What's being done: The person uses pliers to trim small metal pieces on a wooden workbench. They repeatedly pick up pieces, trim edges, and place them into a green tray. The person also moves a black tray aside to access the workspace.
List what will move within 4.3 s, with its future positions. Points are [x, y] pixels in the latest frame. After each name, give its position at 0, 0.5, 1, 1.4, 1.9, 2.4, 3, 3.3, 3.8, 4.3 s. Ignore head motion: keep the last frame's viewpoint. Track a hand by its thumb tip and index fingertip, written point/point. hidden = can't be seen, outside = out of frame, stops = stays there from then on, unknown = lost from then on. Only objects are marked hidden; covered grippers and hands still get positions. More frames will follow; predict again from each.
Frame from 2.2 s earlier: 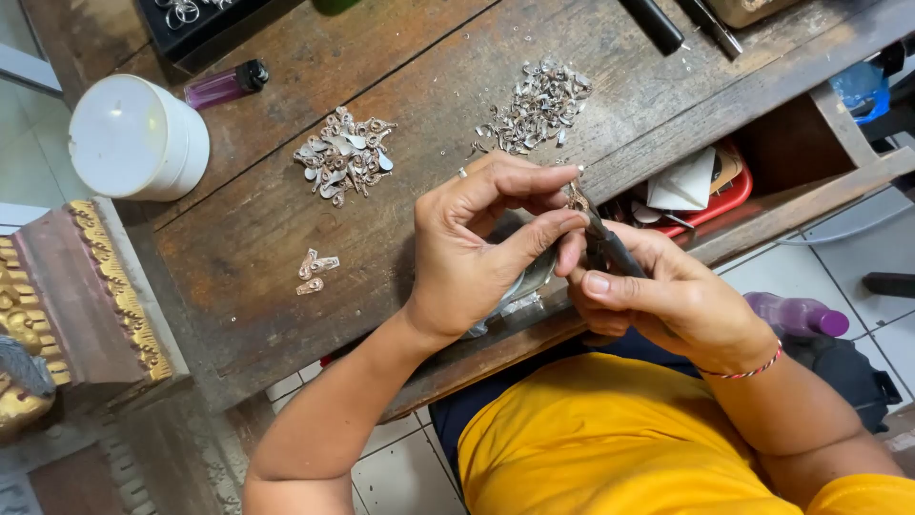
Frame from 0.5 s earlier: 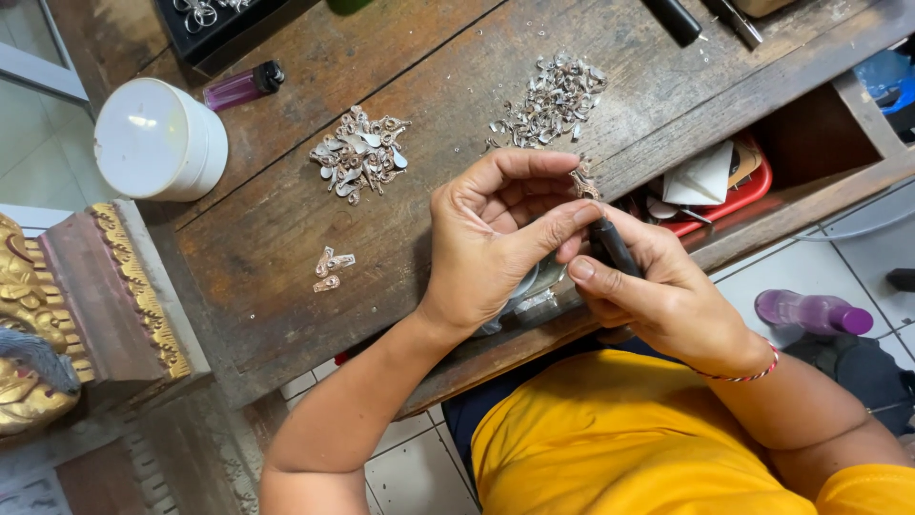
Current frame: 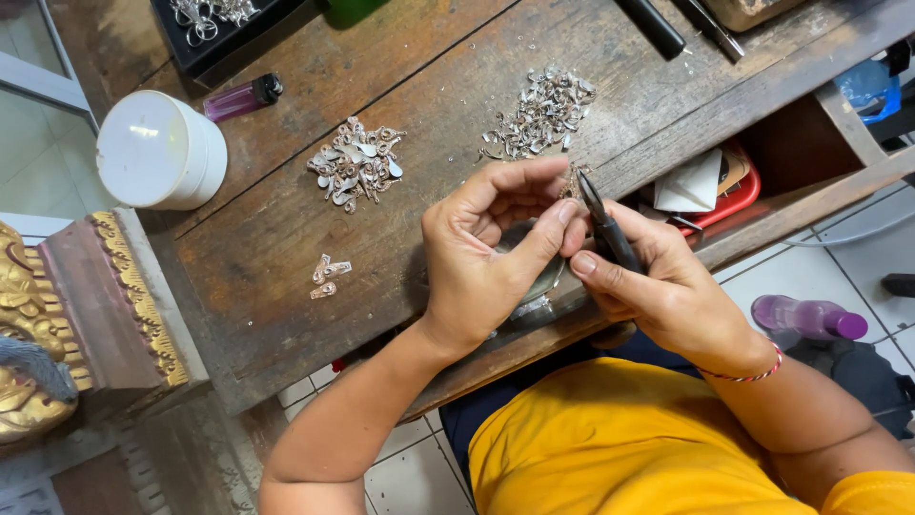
small silver teardrop piece: [575, 182] [589, 203] [580, 204] [563, 185] stops
left hand: [573, 211]/[561, 166] [586, 223]/[581, 205] [572, 215]/[577, 195] [556, 200]/[553, 170] [559, 207]/[556, 191] [555, 205]/[555, 184] [549, 197]/[553, 176] stops
right hand: [579, 261]/[575, 256] [590, 270]/[558, 210] [590, 269]/[582, 256] [586, 267]/[581, 259] [586, 268]/[575, 257] [587, 271]/[580, 264] [581, 278]/[575, 275] [584, 279]/[579, 282] [584, 274]/[576, 275] [584, 273]/[572, 269]

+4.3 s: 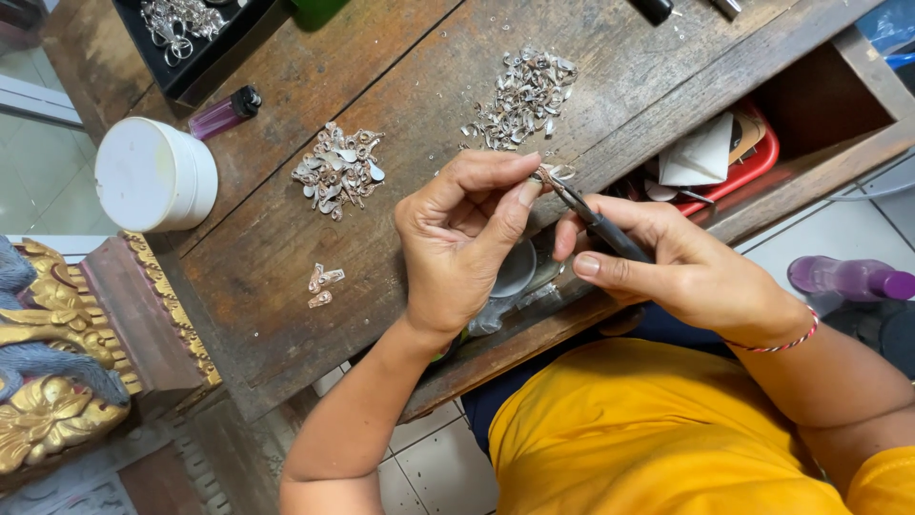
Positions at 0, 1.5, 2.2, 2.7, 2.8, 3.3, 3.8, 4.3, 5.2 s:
black-handled cutting pliers: [600, 229] [596, 225] [586, 220] [578, 213] [580, 213] [587, 199] [725, 161] [698, 163] [706, 152]
small silver teardrop piece: [545, 175] [545, 174] [535, 168] [529, 160] [530, 159] [505, 145] [483, 143] [501, 152] hidden
left hand: [532, 189]/[532, 166] [533, 192]/[530, 170] [524, 186]/[523, 160] [519, 179]/[515, 155] [519, 180]/[515, 155] [501, 165]/[491, 131] [493, 153]/[480, 100] [518, 167]/[477, 98] [513, 156]/[500, 143]
right hand: [573, 265]/[563, 261] [569, 262]/[556, 259] [560, 256]/[553, 254] [551, 248]/[538, 245] [551, 249]/[544, 245] [564, 237]/[539, 225] [665, 166]/[672, 155] [643, 173]/[650, 159] [657, 162]/[657, 145]

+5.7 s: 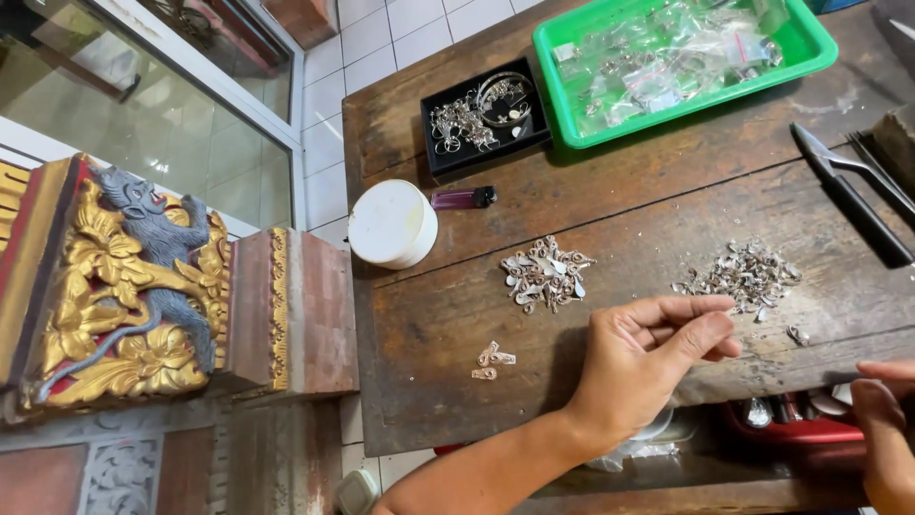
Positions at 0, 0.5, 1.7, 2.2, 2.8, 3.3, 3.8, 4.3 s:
small silver teardrop piece: hidden [706, 287] [734, 308] [725, 312] [507, 242] hidden hidden hidden
left hand: [726, 324]/[732, 306] [696, 306]/[706, 274] [733, 327]/[730, 300] [734, 333]/[720, 300] [505, 252]/[492, 238] [491, 279]/[482, 260] [693, 337]/[685, 301] [630, 328]/[613, 275]
right hand: [866, 383]/[864, 370] [865, 384]/[877, 377] [866, 382]/[877, 384] [868, 384]/[879, 385] [859, 390]/[868, 386] [879, 391]/[902, 393] [901, 376]/outside [893, 382]/[910, 381]

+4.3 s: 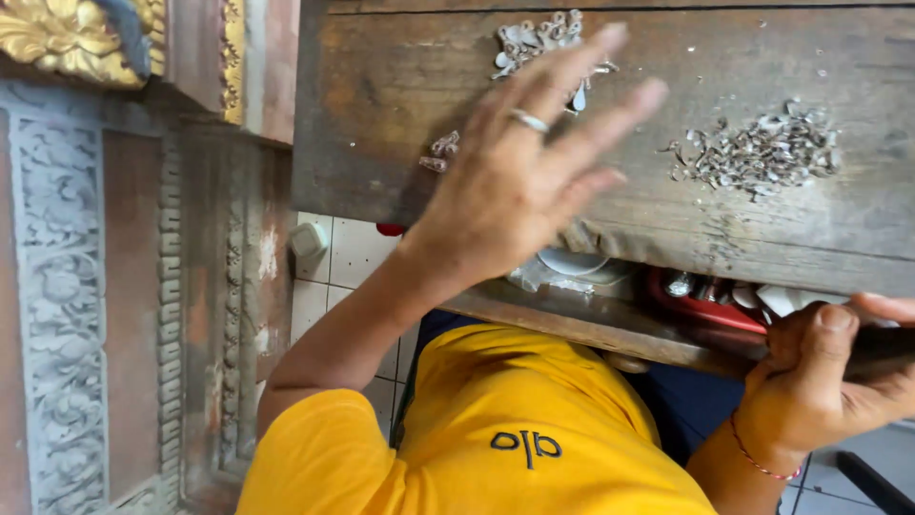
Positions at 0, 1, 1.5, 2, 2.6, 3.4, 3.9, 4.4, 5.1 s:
black-handled cutting pliers: [875, 351] [890, 342] [899, 347] [859, 342] [715, 306] [721, 324] [726, 319] [721, 318] [714, 310]
small silver scroll piece: [469, 152] [469, 152] [469, 152] [568, 184] [721, 233] [722, 262] [718, 257] [706, 240] [697, 224]
left hand: [625, 167]/[646, 87] [401, 135]/[390, 98] [672, 197]/[672, 176] [759, 191]/[742, 191] [707, 232]/[720, 216] [719, 265]/[737, 246] [716, 256]/[737, 244] [709, 238]/[730, 208] [713, 247]/[729, 204]
right hand: [846, 307]/[862, 312] [845, 302]/[866, 320] [838, 306]/[858, 316] [803, 312]/[822, 304] [671, 313]/[677, 260] [679, 324]/[671, 280] [681, 321]/[669, 307] [676, 319]/[664, 313] [670, 313]/[656, 307]

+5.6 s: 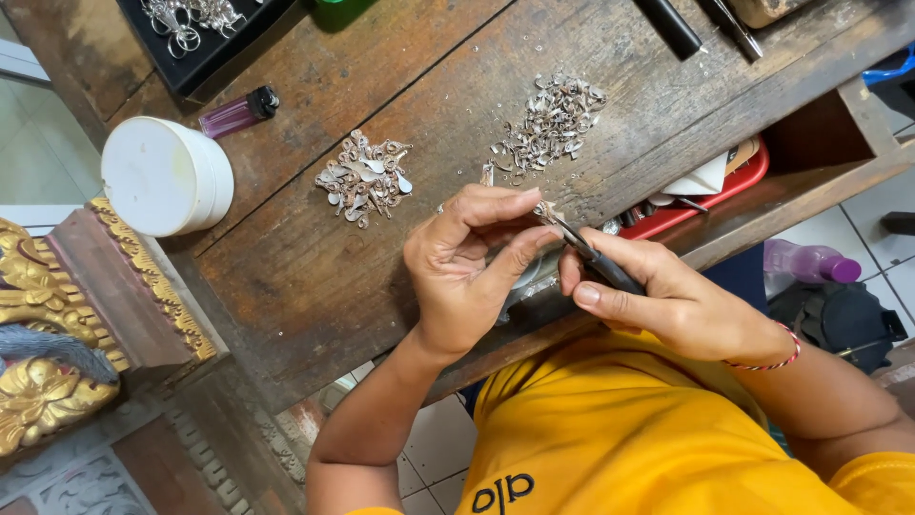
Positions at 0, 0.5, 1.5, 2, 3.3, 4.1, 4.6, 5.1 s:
black-handled cutting pliers: [602, 265] [604, 263] [608, 268] [606, 267] [606, 267] [597, 248] [601, 254] [598, 247]
small silver scroll piece: [546, 213] [544, 208] [553, 223] [557, 218] [564, 220] [554, 212] stops
left hand: [549, 234]/[532, 204] [546, 234]/[532, 203] [536, 220]/[537, 236] [543, 220]/[541, 227] [548, 229]/[547, 239] [545, 231]/[542, 208] [547, 232]/[550, 208] [546, 235]/[553, 211]
right hand: [576, 294]/[576, 300] [576, 289]/[580, 300] [580, 296]/[570, 295] [572, 289]/[570, 297] [573, 294]/[575, 295] [616, 268]/[582, 226] [612, 264]/[582, 226] [605, 248]/[579, 222]

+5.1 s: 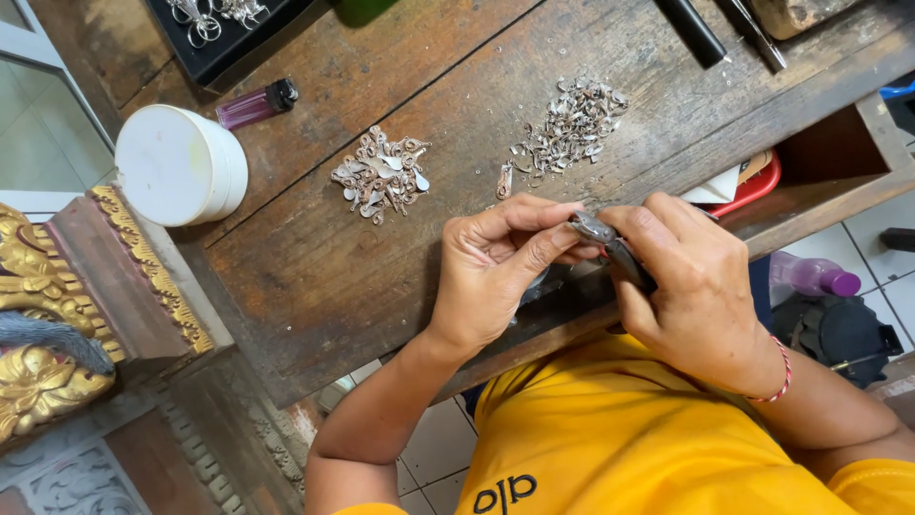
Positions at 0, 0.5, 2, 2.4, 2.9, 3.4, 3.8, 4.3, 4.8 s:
left hand: [570, 238]/[578, 215] [571, 235]/[576, 208] [562, 227]/[567, 208] [568, 233]/[573, 214] [572, 233]/[576, 214] [569, 231]/[573, 210] [569, 233]/[573, 211] [566, 225]/[557, 185] [577, 234]/[541, 180]
right hand: [626, 254]/[601, 226] [638, 272]/[602, 224] [637, 267]/[607, 233] [629, 263]/[605, 234] [624, 264]/[599, 234] [634, 270]/[600, 235] [632, 273]/[601, 232] [613, 262]/[592, 235] [584, 277]/[585, 275]

